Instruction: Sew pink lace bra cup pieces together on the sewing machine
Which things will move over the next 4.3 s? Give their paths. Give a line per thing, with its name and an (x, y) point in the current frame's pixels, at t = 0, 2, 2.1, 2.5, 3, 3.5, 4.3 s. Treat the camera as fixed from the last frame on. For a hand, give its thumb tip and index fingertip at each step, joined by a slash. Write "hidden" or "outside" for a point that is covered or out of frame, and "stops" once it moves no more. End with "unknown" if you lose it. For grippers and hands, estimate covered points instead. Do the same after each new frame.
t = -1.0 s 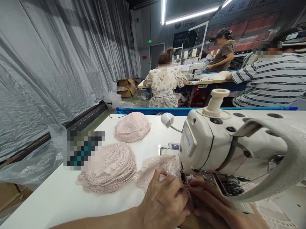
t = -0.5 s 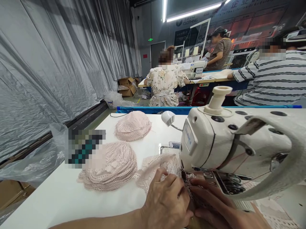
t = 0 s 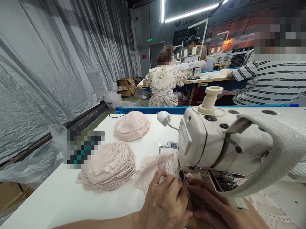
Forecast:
left hand: (193, 202)/(186, 193) (190, 202)/(185, 195) (187, 199)/(185, 196) (185, 197)/(185, 196) (187, 200)/(186, 196) (185, 199)/(186, 197) (193, 213)/(186, 196)

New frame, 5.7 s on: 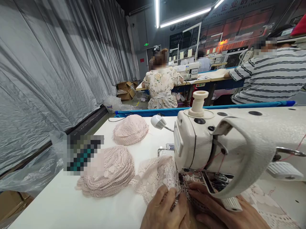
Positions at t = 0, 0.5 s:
right hand: (201, 207)/(200, 207) (201, 205)/(189, 192)

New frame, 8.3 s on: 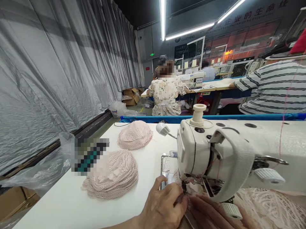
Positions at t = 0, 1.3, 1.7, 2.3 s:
pink lace bra cup piece: (181, 184) hidden outside outside

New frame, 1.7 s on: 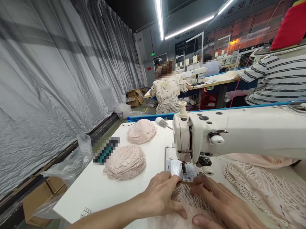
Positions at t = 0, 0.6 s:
pink lace bra cup piece: (187, 205) (180, 213)
left hand: (187, 216)/(181, 184) (194, 225)/(185, 212)
right hand: (191, 210)/(190, 192) (196, 209)/(202, 221)

